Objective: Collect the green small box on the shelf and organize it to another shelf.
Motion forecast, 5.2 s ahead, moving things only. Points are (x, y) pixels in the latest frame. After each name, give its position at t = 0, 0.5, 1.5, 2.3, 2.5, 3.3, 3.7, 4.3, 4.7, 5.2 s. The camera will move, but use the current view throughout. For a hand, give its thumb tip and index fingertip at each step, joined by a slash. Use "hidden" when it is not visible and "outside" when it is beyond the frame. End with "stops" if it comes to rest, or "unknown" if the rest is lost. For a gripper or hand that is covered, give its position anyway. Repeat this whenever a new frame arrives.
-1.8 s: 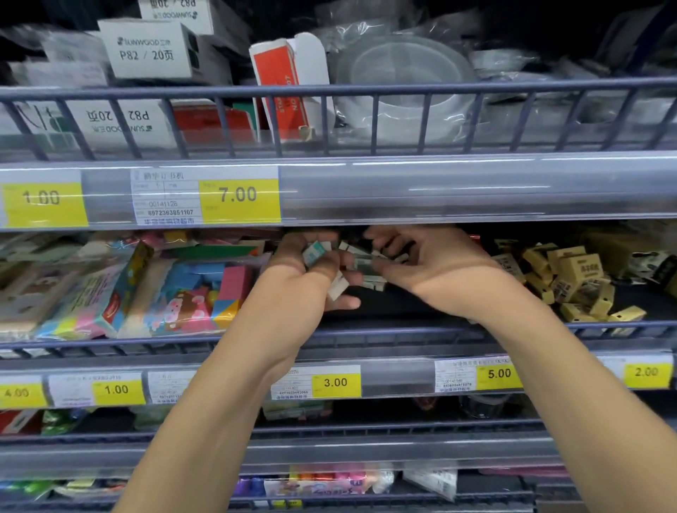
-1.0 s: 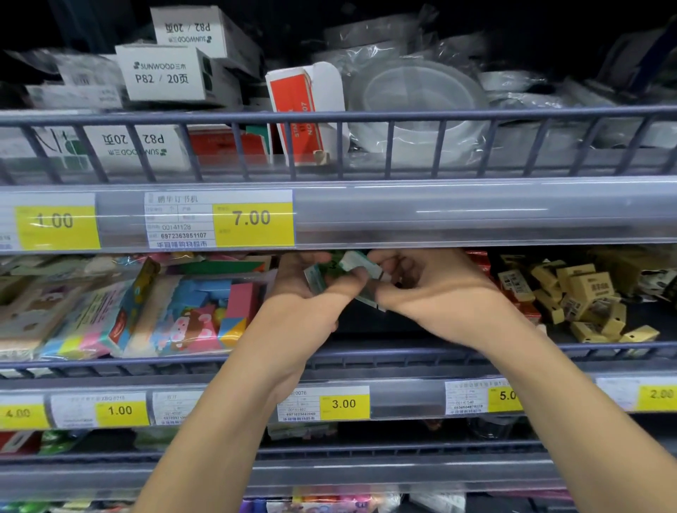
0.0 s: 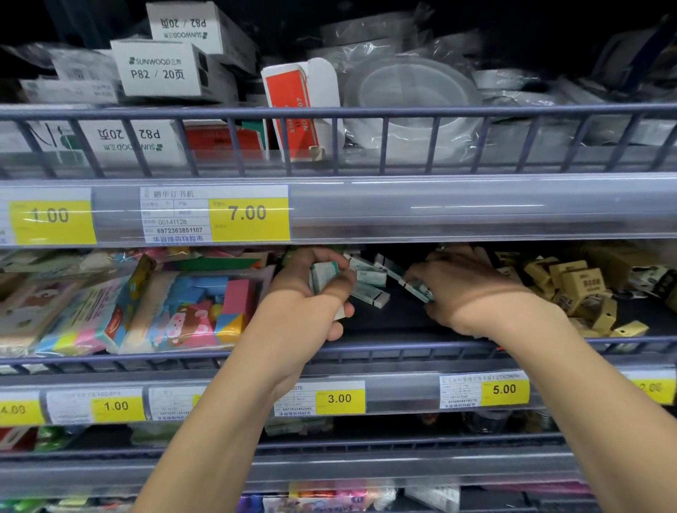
green and white small box: (371, 278) (371, 278) (366, 277) (366, 279) (388, 307) outside outside outside outside outside
green and white small box: (419, 290) (383, 273) (316, 292) (296, 307) (287, 354) outside outside hidden hidden outside
left hand: (348, 268)/(345, 263) (346, 261)/(348, 259) (332, 282)/(330, 272) (330, 282)/(318, 287) (324, 328)/(311, 328) outside outside unknown
right hand: (428, 299)/(404, 274) (380, 286)/(373, 270) (370, 286)/(364, 268) (369, 276)/(362, 265) (401, 304)/(380, 297) outside outside outside outside outside

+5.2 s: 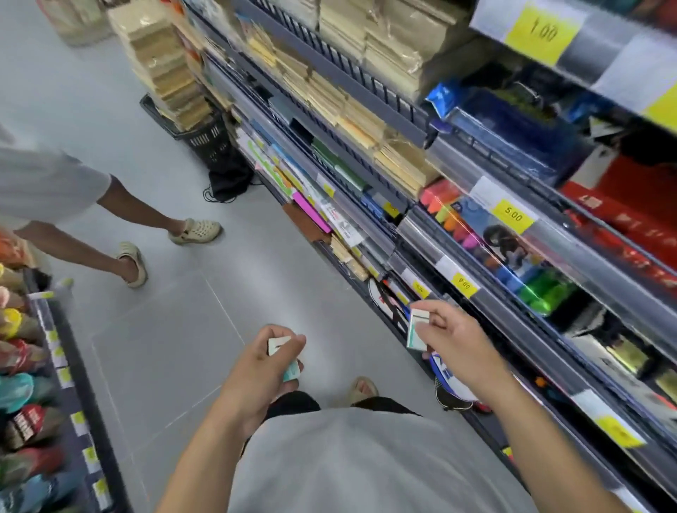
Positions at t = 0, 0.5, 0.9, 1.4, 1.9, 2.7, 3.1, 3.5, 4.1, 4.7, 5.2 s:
green and white small box: (418, 329) (483, 194) outside outside outside hidden hidden outside hidden hidden hidden
green and white small box: (284, 358) (368, 91) outside outside outside outside outside outside outside outside outside
left hand: (304, 336)/(297, 346) (407, 96)/(386, 103) outside outside outside outside outside outside outside outside outside
right hand: (419, 326)/(408, 308) (467, 198)/(483, 154) (577, 8)/outside outside outside outside outside outside outside outside outside

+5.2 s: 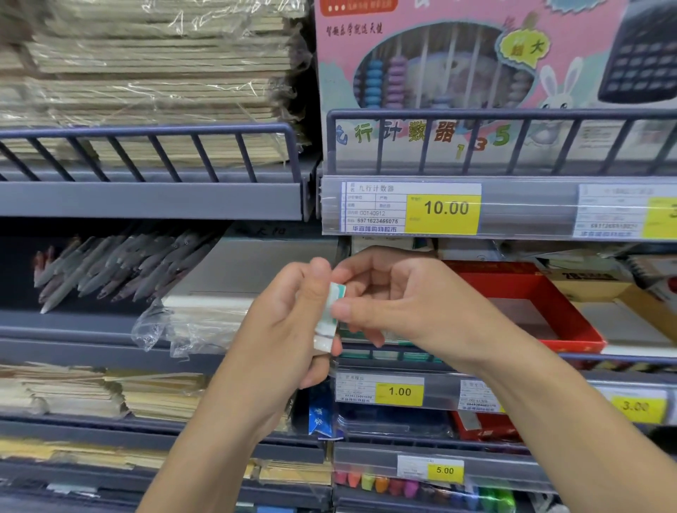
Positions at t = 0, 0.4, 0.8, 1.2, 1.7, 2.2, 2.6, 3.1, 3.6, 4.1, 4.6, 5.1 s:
green and white small box: (329, 315) (356, 280) (399, 306) (411, 331) (414, 336) stops
green and white small box: (295, 307) (303, 307) (302, 305) (300, 302) (303, 308) (312, 312) (343, 300) (359, 287) (381, 276) (363, 279) stops
green and white small box: hidden hidden hidden hidden hidden hidden (322, 309) (320, 311) (310, 306) (303, 291) (303, 295) (319, 293)
left hand: (321, 258)/(345, 293) (341, 279)/(346, 291) (331, 289)/(340, 280) (332, 299)/(341, 276) (322, 300)/(338, 274) (319, 316)/(339, 275) (348, 293)/(351, 289) (348, 283)/(355, 289) (323, 297)/(320, 277) (311, 290)/(320, 285) (321, 295)/(316, 283) (326, 295)/(315, 283)
right hand: (335, 312)/(335, 290) (354, 286)/(346, 266) (403, 297)/(404, 293) (393, 317)/(411, 324) (388, 333)/(404, 329) (399, 338)/(395, 334) (360, 299)/(347, 277) (365, 291)/(346, 258) (384, 282)/(379, 267) (374, 300)/(363, 289) (361, 278)/(354, 280) (352, 308)/(338, 280)

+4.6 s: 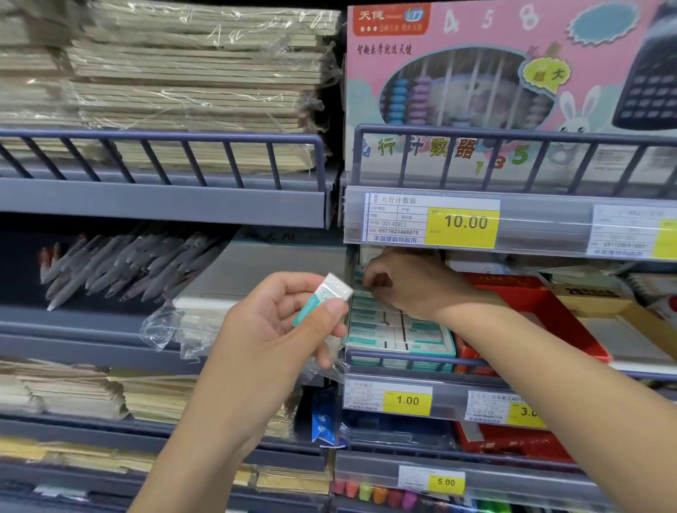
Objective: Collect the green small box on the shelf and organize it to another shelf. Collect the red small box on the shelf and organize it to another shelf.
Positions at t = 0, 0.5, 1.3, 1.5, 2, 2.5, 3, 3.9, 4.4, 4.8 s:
green and white small box: (323, 301) (339, 299) (432, 277) (421, 287) (420, 293) hidden hidden hidden hidden hidden
left hand: (341, 302)/(335, 290) (346, 302)/(336, 290) (399, 348)/(394, 327) (406, 363)/(399, 354) (398, 358)/(397, 355) (346, 341)/(356, 321) outside outside outside outside
right hand: (369, 286)/(363, 288) (369, 316)/(356, 288) (424, 281)/(414, 261) (416, 290)/(407, 275) (415, 292)/(403, 287) (425, 327)/(419, 310) outside outside unknown

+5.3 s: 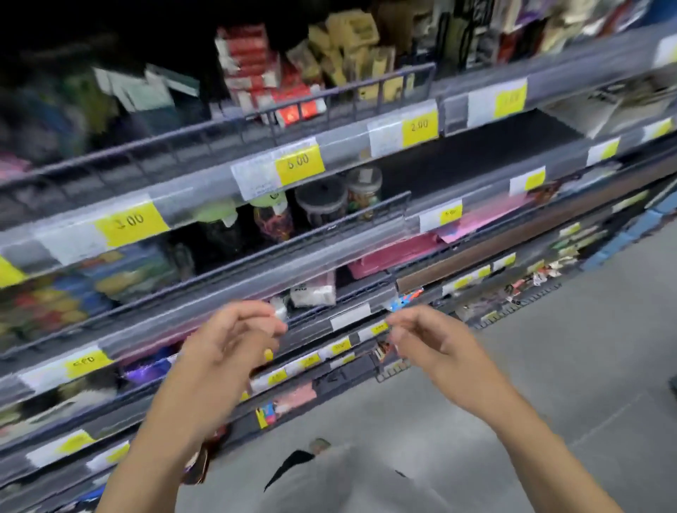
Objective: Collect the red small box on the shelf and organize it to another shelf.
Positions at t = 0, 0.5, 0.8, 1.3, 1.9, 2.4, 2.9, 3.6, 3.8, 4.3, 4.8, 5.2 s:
bunch of green and white small boxes: (225, 110) (225, 110) (222, 104) (178, 73) (67, 67) (28, 61) (14, 49) outside outside outside (11, 71) (19, 75)
green and white small box: (148, 96) (148, 96) (148, 96) (148, 96) (148, 96) (148, 96) (148, 103) (147, 111) (151, 115) (24, 63) hidden hidden
green and white small box: hidden hidden hidden hidden hidden hidden hidden (43, 40) (43, 40) (43, 40) (43, 40) (67, 56)
left hand: (273, 323)/(277, 312) (124, 129)/(112, 113) (142, 155)/(144, 155) (121, 108)/(104, 103) (76, 72)/(110, 90) (48, 84)/(69, 70) (16, 5)/(52, 56) (32, 62)/(15, 65) (30, 59)/(4, 63) (17, 8)/(20, 60) (41, 74)/(49, 86) (54, 83)/(41, 87)
right hand: (393, 333)/(385, 327) (230, 92)/(216, 76) (205, 101)/(190, 83) (184, 89)/(145, 65) (125, 55)/(96, 27) (171, 78)/(180, 78) (49, 69)/(16, 32) (146, 116)/(142, 98) (149, 118)/(158, 113) (22, 89)/(30, 71) (129, 84)/(117, 50) (120, 86)/(133, 88)

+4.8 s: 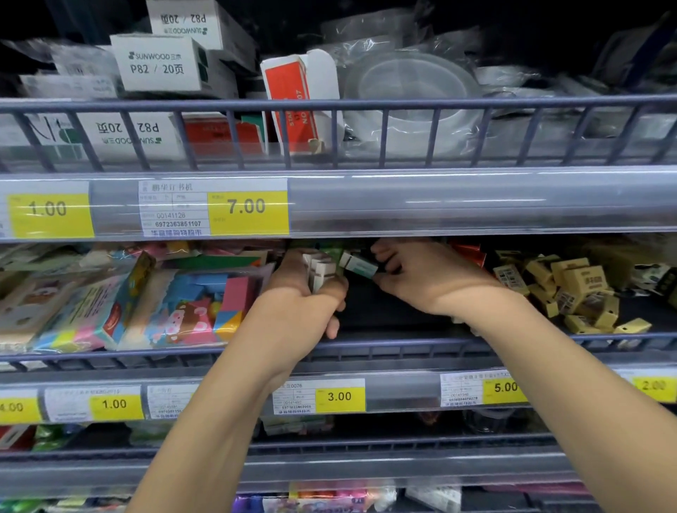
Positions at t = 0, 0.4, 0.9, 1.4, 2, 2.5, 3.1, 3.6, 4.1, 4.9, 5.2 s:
bunch of green and white small boxes: (320, 271) (318, 269) (306, 310) outside outside outside outside outside outside outside outside
green and white small box: (360, 265) (353, 263) (407, 298) outside outside outside outside outside outside outside outside
left hand: (341, 281)/(334, 280) (335, 277)/(327, 279) (338, 315)/(339, 304) outside outside outside outside outside outside outside outside
right hand: (371, 275)/(367, 246) (353, 265)/(359, 265) (415, 293)/(402, 286) outside outside outside outside outside outside outside outside

